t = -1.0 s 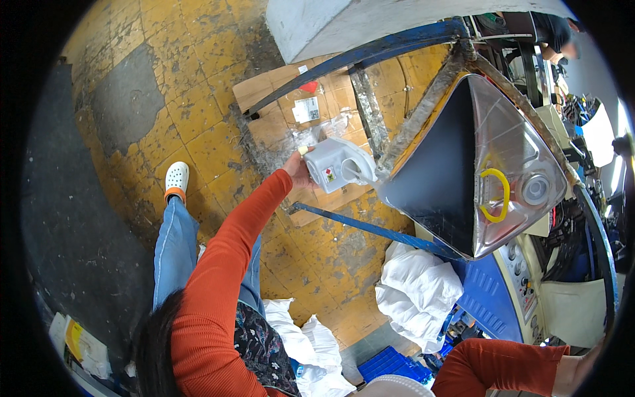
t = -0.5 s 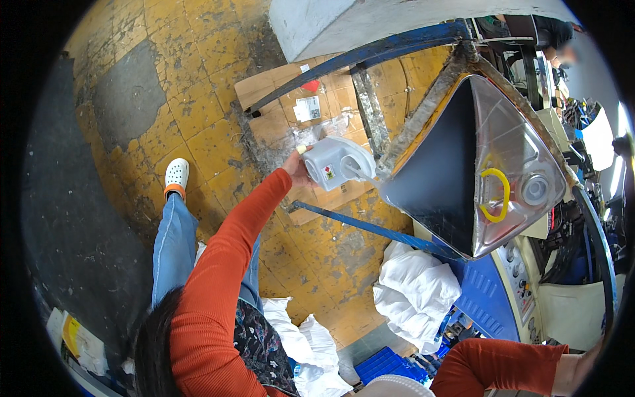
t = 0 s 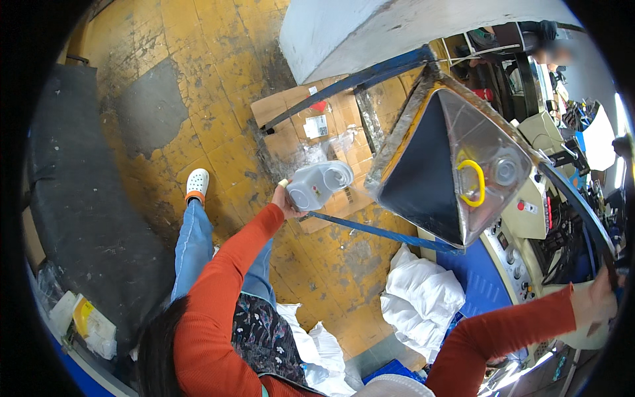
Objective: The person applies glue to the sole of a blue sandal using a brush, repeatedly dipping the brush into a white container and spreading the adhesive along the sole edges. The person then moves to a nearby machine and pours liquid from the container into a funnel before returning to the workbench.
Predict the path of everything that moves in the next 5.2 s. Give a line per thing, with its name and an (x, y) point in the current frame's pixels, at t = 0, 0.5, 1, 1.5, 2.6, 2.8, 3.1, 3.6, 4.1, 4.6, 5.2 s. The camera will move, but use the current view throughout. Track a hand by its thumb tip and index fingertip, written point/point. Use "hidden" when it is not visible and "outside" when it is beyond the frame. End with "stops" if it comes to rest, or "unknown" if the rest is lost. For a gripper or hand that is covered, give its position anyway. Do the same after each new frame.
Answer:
white plastic glue container: (317, 185) (268, 197) (162, 167) (109, 109) hidden hidden hidden hidden hidden hidden hidden
metal tilting cradle with blue lever: (402, 127) (375, 136) (375, 136) (375, 136) hidden hidden hidden hidden hidden hidden hidden
beige woven square cover: hidden (603, 252) (468, 171) (539, 150) hidden hidden hidden hidden hidden hidden hidden
left hand: (289, 177)/(303, 185) (233, 205)/(255, 203) (129, 201)/(165, 188) (94, 145)/(121, 132) unknown

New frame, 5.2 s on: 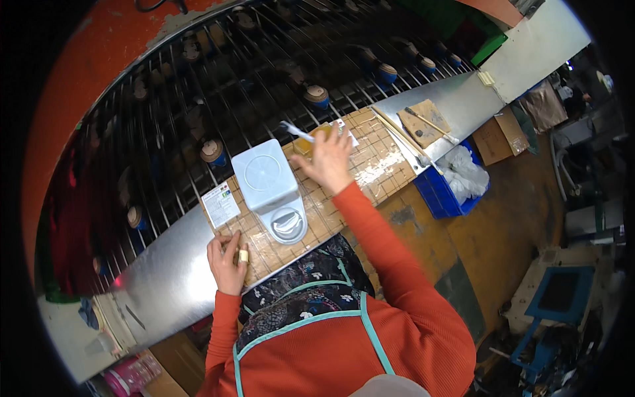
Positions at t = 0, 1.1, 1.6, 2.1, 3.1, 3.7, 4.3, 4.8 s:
white plastic glue container: (269, 188) (266, 192) (287, 173) (302, 167) (305, 163) stops
white-handled glue brush: (298, 132) (235, 167) (266, 132) (285, 124) hidden (326, 66) (374, 62) (381, 58)
left hand: (241, 247)/(237, 233) (273, 256)/(248, 232) (291, 268)/(275, 247) (290, 267)/(276, 248) (247, 237)/(248, 230) (246, 234)/(249, 224) (197, 252)/(220, 231) (204, 280)/(225, 259)
right hand: (302, 152)/(323, 137) (241, 200)/(262, 159) (282, 168)/(297, 138) (297, 161)/(314, 133) (300, 105)/(307, 88) (315, 86)/(328, 75) (365, 82)/(377, 73) (369, 72)/(386, 66)

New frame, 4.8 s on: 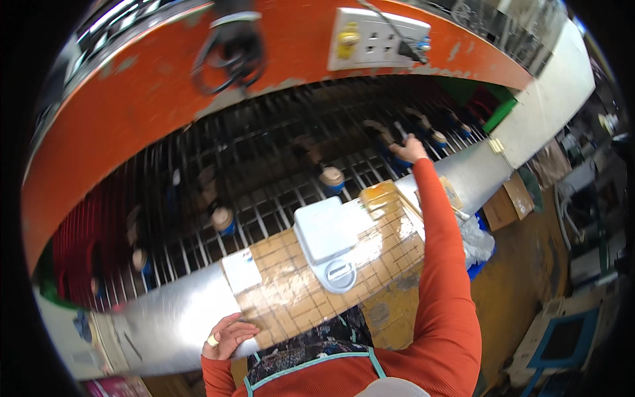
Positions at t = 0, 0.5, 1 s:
white-handled glue brush: (402, 133) (373, 267) (370, 270)
left hand: (216, 334)/(237, 316) outside outside
right hand: (390, 147)/(405, 140) (380, 268)/(381, 265) (353, 345)/(353, 340)

